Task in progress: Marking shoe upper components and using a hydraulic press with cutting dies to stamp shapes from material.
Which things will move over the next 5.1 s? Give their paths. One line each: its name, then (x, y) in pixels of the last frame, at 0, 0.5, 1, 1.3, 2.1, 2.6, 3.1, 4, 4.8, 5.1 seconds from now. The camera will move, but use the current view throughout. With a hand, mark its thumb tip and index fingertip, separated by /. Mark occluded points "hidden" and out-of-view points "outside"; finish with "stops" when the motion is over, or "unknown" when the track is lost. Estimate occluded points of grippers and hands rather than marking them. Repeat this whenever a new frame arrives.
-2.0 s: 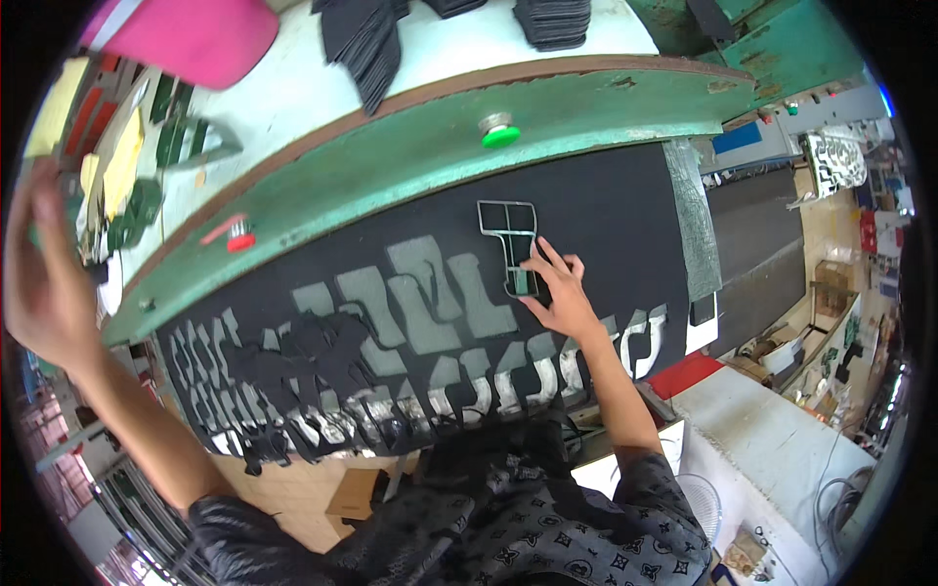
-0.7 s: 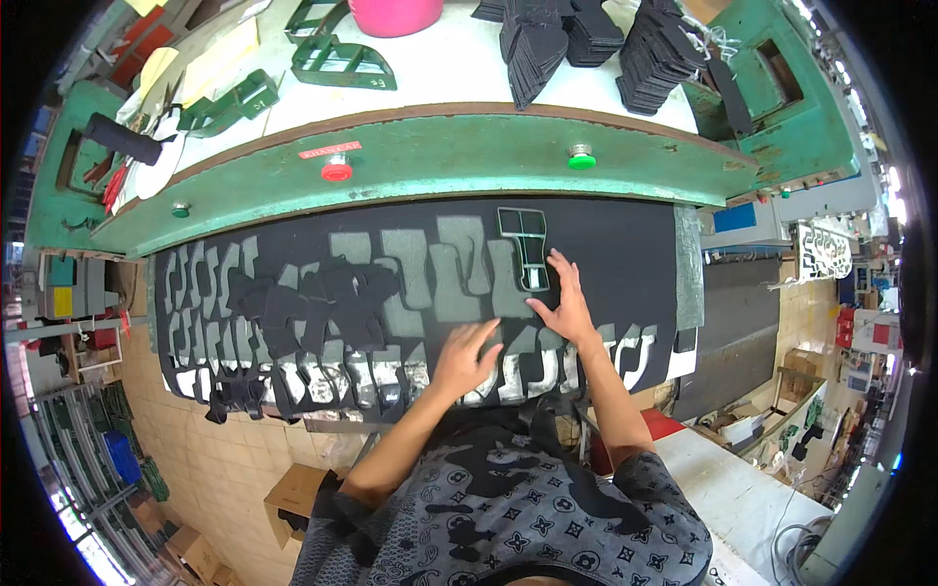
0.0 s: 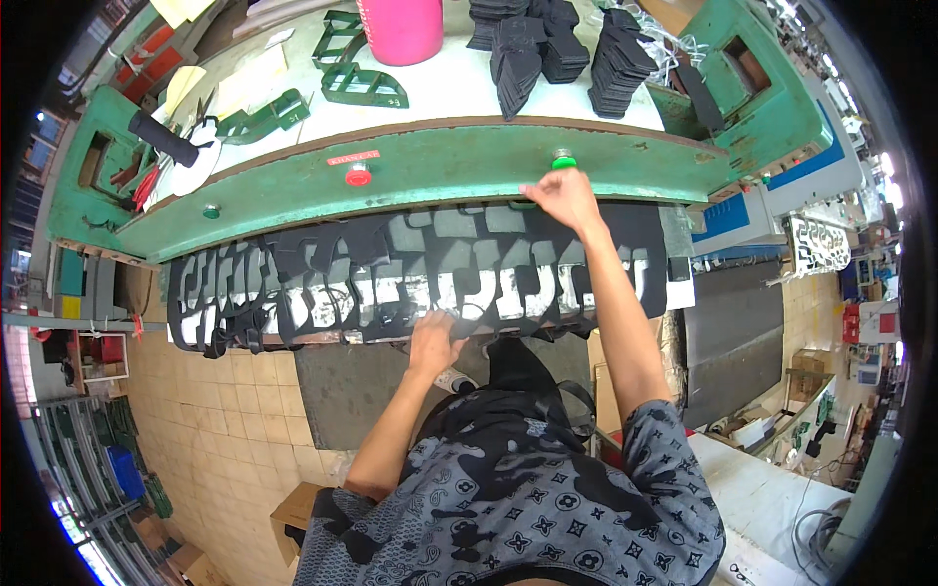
green metal cutting die: hidden hidden hidden (521, 200) (560, 250) (600, 276) (538, 262) (495, 276) (530, 246) (534, 245)
large black material sheet with cutouts: (418, 267) (412, 266) (413, 262) (415, 278) (424, 291) stops
grey-green sliding cutting board: (425, 267) (421, 265) (422, 262) (424, 277) (432, 292) stops
black cut shoe piece: hidden hidden hidden hidden (496, 203) (484, 236) (471, 272) (462, 261) (394, 247) (394, 247)
left hand: (466, 340)/(454, 325) (467, 338)/(457, 322) (466, 340)/(457, 325) (481, 316)/(466, 303) (504, 225)/(496, 213) (520, 291)/(527, 287) (474, 272)/(464, 257) (468, 271)/(468, 277) (501, 274)/(491, 245) (529, 274)/(518, 243)
right hand: (525, 187)/(544, 198) (513, 339)/(530, 313) (515, 334)/(532, 317) (521, 280)/(544, 275) (554, 269)/(544, 273) (590, 291)/(585, 295) (532, 273)/(518, 288) (481, 285)/(475, 293) (542, 254)/(556, 232) (556, 275)/(559, 245)

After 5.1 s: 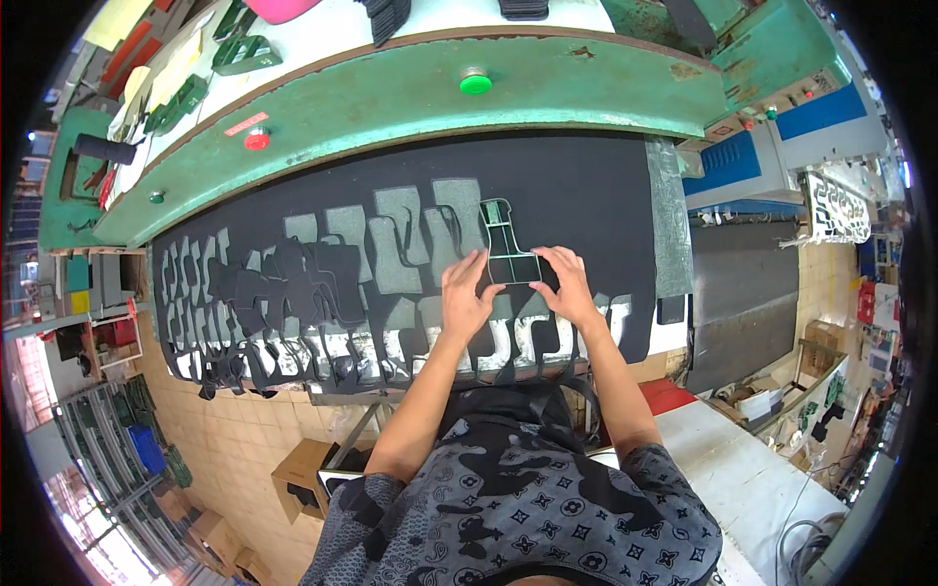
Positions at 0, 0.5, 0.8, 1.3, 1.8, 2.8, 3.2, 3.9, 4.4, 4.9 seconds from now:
green metal cutting die: (507, 245) (509, 252) (512, 248) (521, 224) (521, 224) (521, 224) (505, 258) (515, 357) (503, 234) (513, 238)
large black material sheet with cutouts: (407, 264) (407, 264) (407, 264) (408, 263) (410, 255) (403, 277) (406, 297) stops
grey-green sliding cutting board: (416, 264) (416, 264) (416, 264) (421, 262) (424, 253) (418, 280) (416, 298) stops
black cut shoe piece: hidden hidden hidden hidden hidden hidden hidden (412, 281) (393, 290) (393, 290)
left hand: (500, 286)/(485, 251) (499, 290)/(485, 258) (504, 287)/(487, 252) (515, 199)/(491, 203) (494, 322)/(471, 323) (475, 371)/(447, 352) (485, 333)/(472, 307) (399, 275)/(382, 266) (478, 292)/(465, 267) (512, 311)/(501, 276)
right hand: (533, 285)/(536, 250) (536, 292)/(536, 256) (538, 291)/(541, 252) (528, 371)/(527, 345) (525, 359)/(534, 338) (520, 376)/(538, 351) (494, 296)/(513, 269) (565, 329)/(508, 346) (529, 240)/(515, 231) (518, 286)/(522, 256)

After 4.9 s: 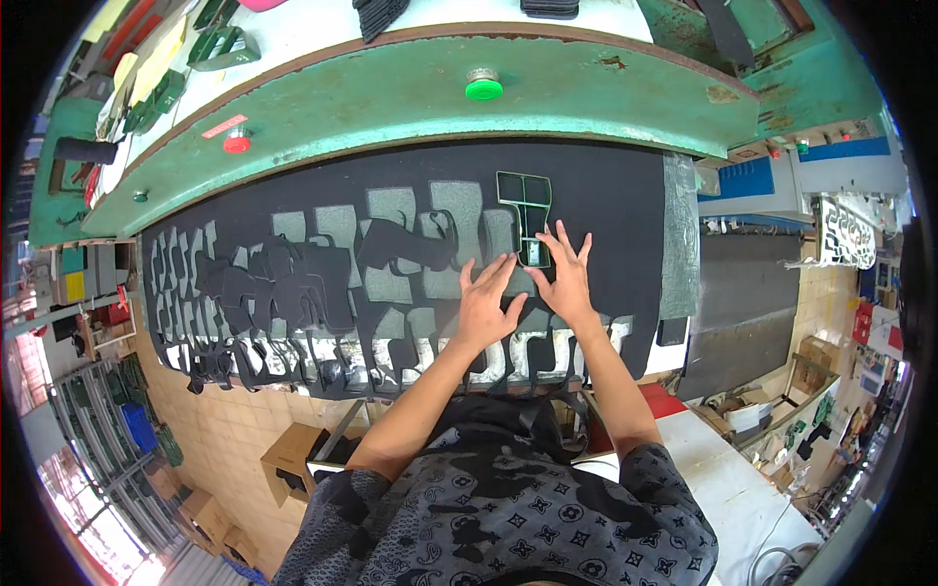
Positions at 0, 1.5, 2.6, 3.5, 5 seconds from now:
green metal cutting die: (528, 215) hidden (558, 197) (623, 293) (563, 267)
large black material sheet with cutouts: (407, 274) (411, 236) (399, 235) (406, 276) (406, 276)
grey-green sliding cutting board: (419, 274) (426, 232) (412, 233) (421, 275) (421, 275)
black cut shoe piece: hidden hidden hidden (543, 338) (568, 327)
left hand: (522, 295)/(514, 255) (541, 244)/(515, 253) (462, 348)/(438, 327) (512, 339)/(505, 310) (553, 307)/(545, 276)
right hand: (530, 269)/(538, 235) (518, 368)/(526, 331) (512, 364)/(533, 331) (598, 320)/(585, 317) (580, 309)/(588, 274)

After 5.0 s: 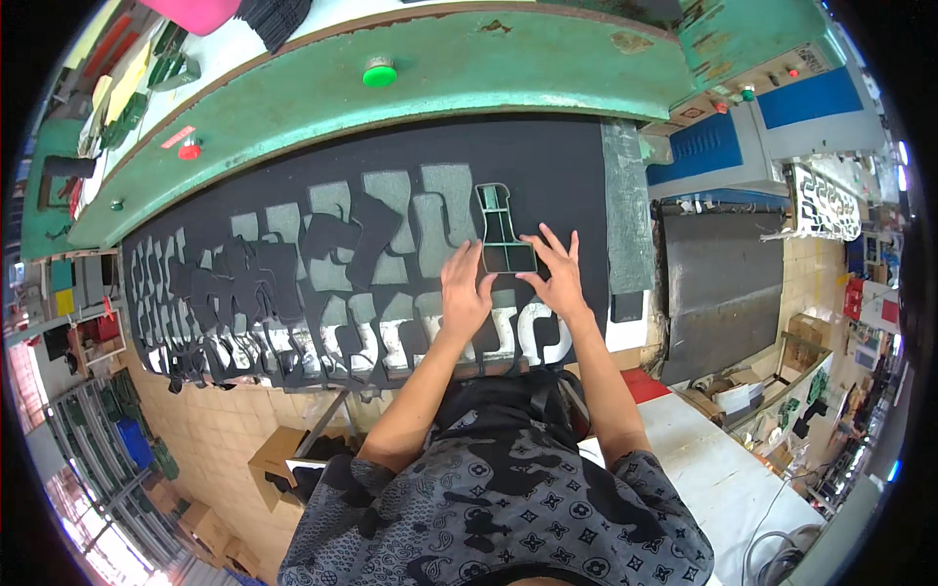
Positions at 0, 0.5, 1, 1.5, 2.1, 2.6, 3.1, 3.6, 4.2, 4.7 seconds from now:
green metal cutting die: (501, 233) (504, 227) (521, 182) (521, 182) (521, 182) (521, 182) (534, 233) (550, 307) (531, 171) (529, 170)
large black material sheet with cutouts: (369, 264) (369, 264) (357, 235) (355, 216) (359, 200) (364, 231) (371, 257) stops
grey-green sliding cutting board: (385, 264) (385, 264) (376, 232) (376, 208) (382, 194) (384, 230) (389, 255) stops
black cut shoe piece: hidden hidden hidden hidden hidden hidden (560, 227) (433, 231) (416, 237) (416, 237)
left hand: (492, 271)/(479, 240) (494, 269)/(480, 233) (432, 160)/(405, 155) (475, 261)/(456, 256) (478, 275)/(446, 263) (479, 270)/(463, 256) (510, 288)/(486, 248) (413, 223)/(400, 211) (518, 246)/(503, 208) (530, 258)/(522, 216)
right hand: (521, 273)/(524, 236) (523, 270)/(526, 232) (528, 341)/(528, 317) (527, 317)/(533, 281) (517, 293)/(531, 256) (524, 256)/(542, 228) (587, 230)/(556, 223) (609, 269)/(544, 288) (545, 228)/(553, 184) (533, 231)/(540, 194)

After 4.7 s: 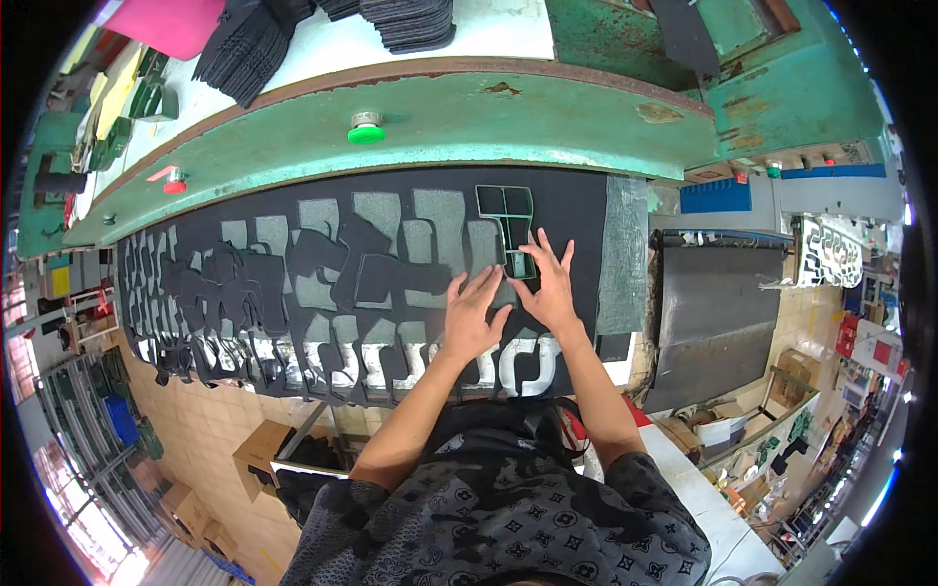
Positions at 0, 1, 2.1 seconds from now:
green metal cutting die: (510, 227) (560, 224) hidden
large black material sheet with cutouts: (363, 286) (368, 254) (358, 243)
grey-green sliding cutting board: (381, 286) (390, 251) (381, 241)
left hand: (506, 308)/(501, 268) (398, 176)/(377, 195) (469, 342)/(448, 323)
right hand: (513, 281)/(522, 248) (496, 373)/(493, 344) (495, 349)/(502, 323)

